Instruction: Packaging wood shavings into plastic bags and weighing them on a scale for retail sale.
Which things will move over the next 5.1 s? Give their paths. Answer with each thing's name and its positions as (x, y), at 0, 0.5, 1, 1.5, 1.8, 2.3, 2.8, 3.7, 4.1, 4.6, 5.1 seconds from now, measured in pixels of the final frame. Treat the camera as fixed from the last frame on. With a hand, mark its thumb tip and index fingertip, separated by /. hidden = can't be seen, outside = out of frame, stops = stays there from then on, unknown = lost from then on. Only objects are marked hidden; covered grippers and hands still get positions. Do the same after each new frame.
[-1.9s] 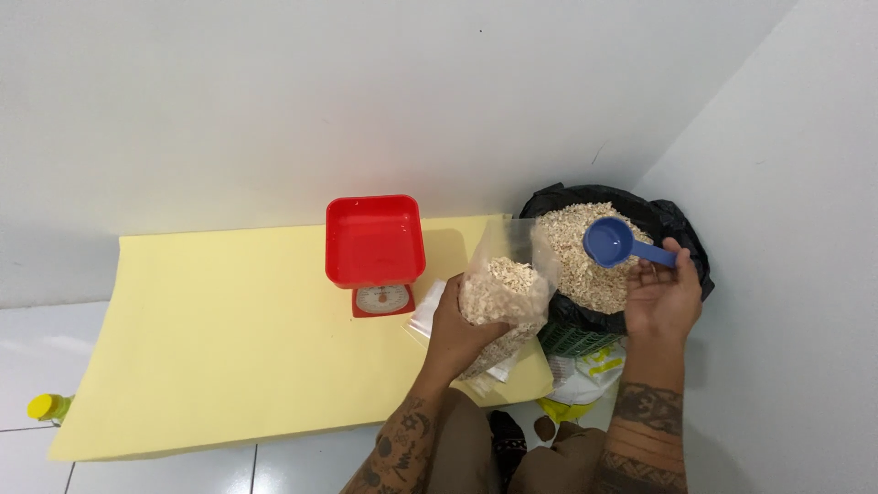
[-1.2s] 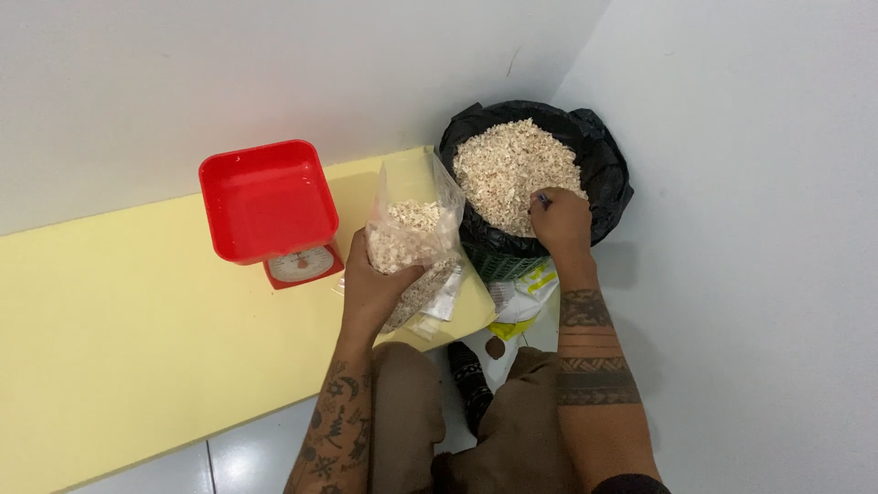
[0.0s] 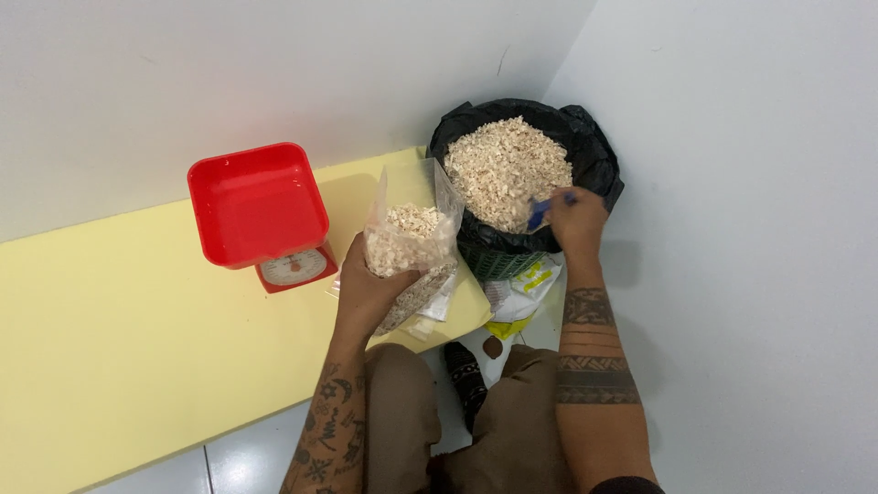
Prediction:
blue plastic measuring scoop: (540, 211) (548, 188) (552, 170) (547, 158) (502, 170) (412, 219) (413, 223) (405, 233) (393, 249) (390, 266) (390, 253)
left hand: (426, 274)/(390, 236) (424, 273)/(390, 234) (424, 276)/(392, 235) (424, 281)/(392, 236) (421, 282)/(392, 241) (417, 282)/(382, 235) (417, 289)/(389, 245) (416, 292)/(392, 250) (413, 287)/(390, 247) (413, 290)/(392, 248) (418, 295)/(383, 241)
right hand: (562, 200)/(557, 196) (589, 183)/(584, 181) (598, 183)/(592, 179) (601, 175)/(591, 172) (566, 168)/(552, 163) (442, 229)/(429, 221) (439, 223)/(424, 218) (431, 239)/(421, 232) (423, 240)/(411, 238) (416, 263)/(408, 259) (418, 254)/(406, 253)

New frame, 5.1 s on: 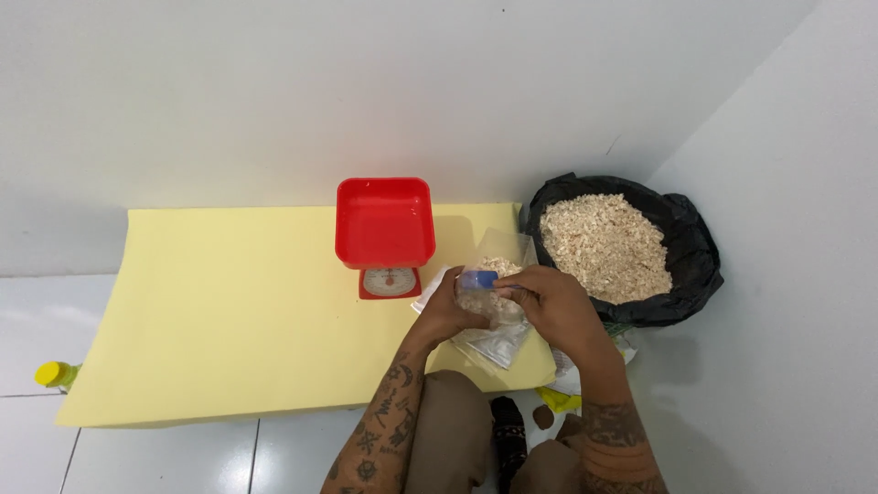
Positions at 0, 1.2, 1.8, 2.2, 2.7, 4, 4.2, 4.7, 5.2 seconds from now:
blue plastic measuring scoop: (483, 280) (524, 259) (542, 257) (544, 258) (505, 285) stops
left hand: (492, 327)/(467, 270) (472, 289)/(471, 266) (487, 314)/(485, 311) (488, 315)/(487, 311) (502, 334)/(478, 259) (498, 325)/(474, 275) (494, 325)/(472, 275) stops
right hand: (509, 286)/(497, 284) (552, 256)/(548, 250) (570, 254)/(567, 254) (573, 252)/(569, 254) (523, 276)/(524, 275) (530, 268)/(525, 266) (525, 273)/(521, 268) stops

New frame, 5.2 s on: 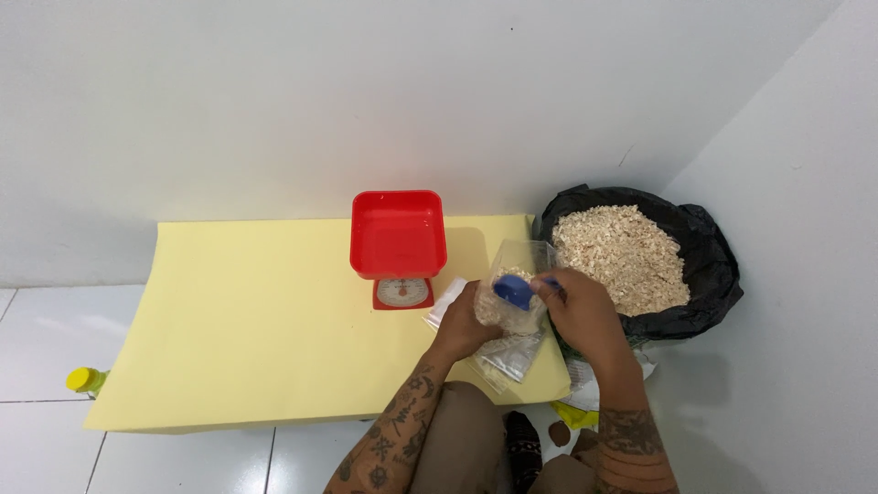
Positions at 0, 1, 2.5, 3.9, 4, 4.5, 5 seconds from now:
blue plastic measuring scoop: (519, 291) (522, 277) (554, 249) (632, 282) (637, 283) (640, 276) (633, 276)
left hand: (505, 331)/(488, 287) (505, 330)/(486, 286) (504, 326)/(486, 281) (502, 327)/(485, 281) (502, 327)/(485, 281) (502, 329)/(486, 284) (499, 322)/(470, 282)
right hand: (540, 282)/(538, 279) (539, 277)/(532, 273) (617, 254)/(596, 248) (649, 288)/(643, 290) (653, 283)/(649, 288) (654, 276)/(649, 286) (651, 274)/(655, 287)

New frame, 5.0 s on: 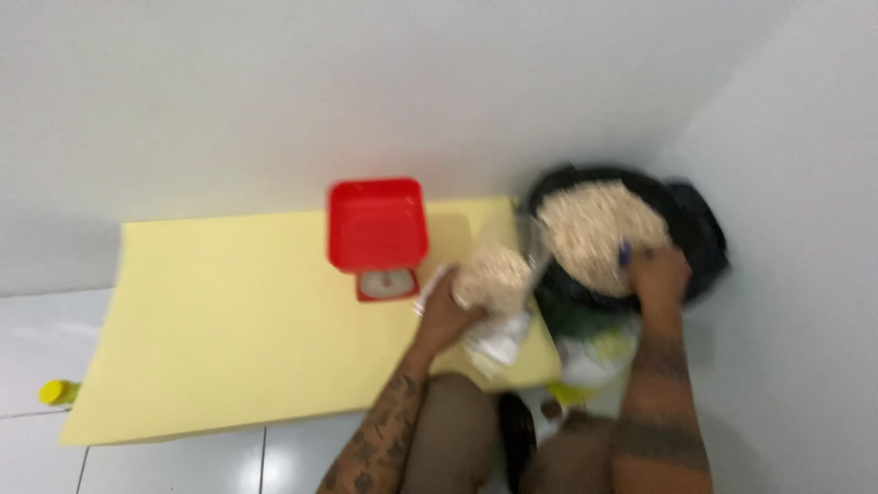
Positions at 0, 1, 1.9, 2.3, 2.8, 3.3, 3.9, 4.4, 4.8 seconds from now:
blue plastic measuring scoop: (626, 252) (638, 235) (632, 206) (625, 210) (578, 199) (502, 246) (509, 267) (514, 258) (511, 275)
left hand: (489, 308)/(458, 267) (484, 306)/(465, 260) (485, 309)/(466, 261) (484, 309)/(465, 261) (485, 307)/(465, 261) (485, 306)/(459, 262) (494, 315)/(476, 271) stops
right hand: (644, 250)/(648, 263) (661, 234)/(652, 233) (672, 233)/(662, 228) (663, 234)/(656, 229) (631, 221)/(617, 213) (547, 255)/(530, 245) (540, 266)/(531, 259) (549, 248)/(541, 244) (539, 260)/(535, 260)

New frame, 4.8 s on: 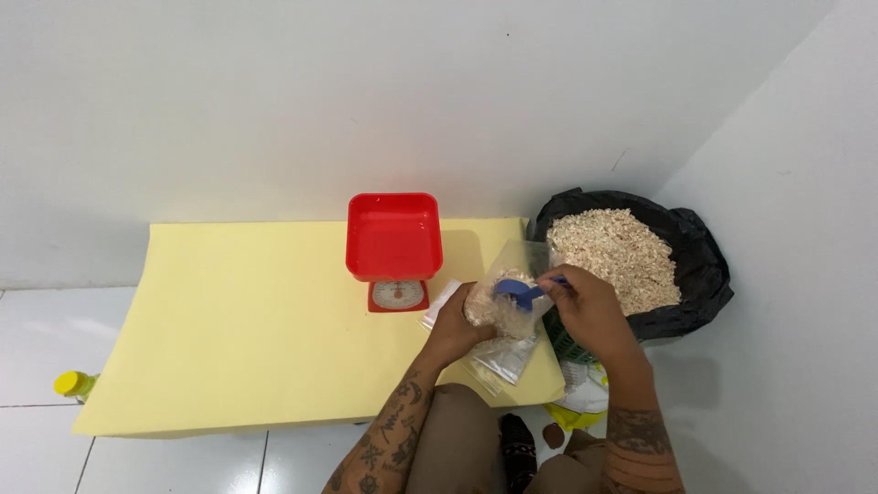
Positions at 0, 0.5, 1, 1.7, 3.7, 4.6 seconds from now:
blue plastic measuring scoop: (520, 292) (522, 275) (522, 271) (520, 281) (594, 285) (594, 285)
clear plastic bag of wood shavings: (506, 298) (501, 296) (500, 293) (502, 296) (501, 289) (415, 166)
left hand: (498, 333)/(486, 288) (494, 331)/(482, 285) (491, 329)/(478, 284) (493, 330)/(482, 283) (486, 333)/(463, 279) (379, 174)/(392, 140)

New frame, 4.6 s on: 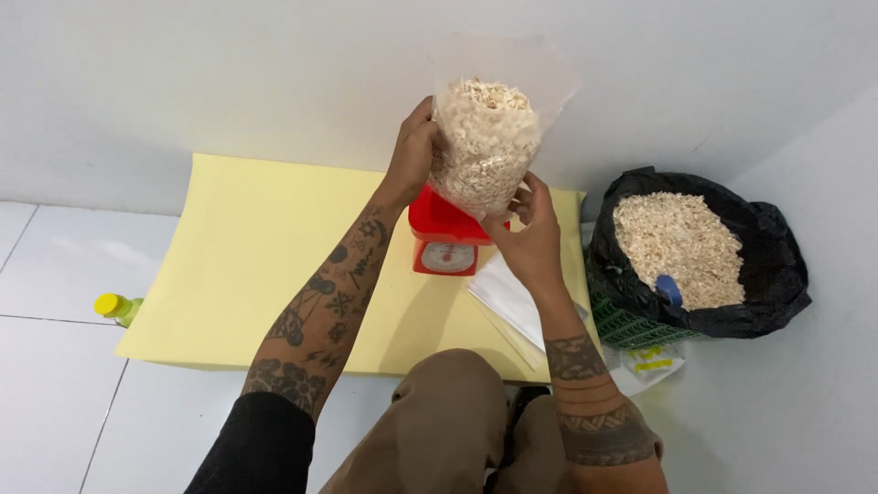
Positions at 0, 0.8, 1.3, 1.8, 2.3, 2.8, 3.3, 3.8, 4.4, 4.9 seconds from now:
clear plastic bag of wood shavings: (484, 141) (463, 170) (463, 170) (463, 170) (463, 170) (463, 170) (463, 170) (460, 165) (470, 165) (600, 183)
left hand: (439, 145)/(457, 109) (411, 160)/(409, 115) (546, 313)/(539, 293) (518, 347)/(514, 328) (515, 340)/(509, 325) (508, 339)/(504, 324) (457, 240)/(462, 236) (406, 162)/(384, 168) (427, 177)/(415, 157) (539, 249)/(524, 178)
right hand: (478, 216)/(523, 171) (481, 221)/(504, 193) (557, 232)/(536, 247) (528, 282)/(525, 282) (514, 279)/(512, 273) (510, 270)/(513, 260) (529, 210)/(533, 199) (445, 235)/(492, 200) (446, 229)/(486, 191) (554, 235)/(593, 205)

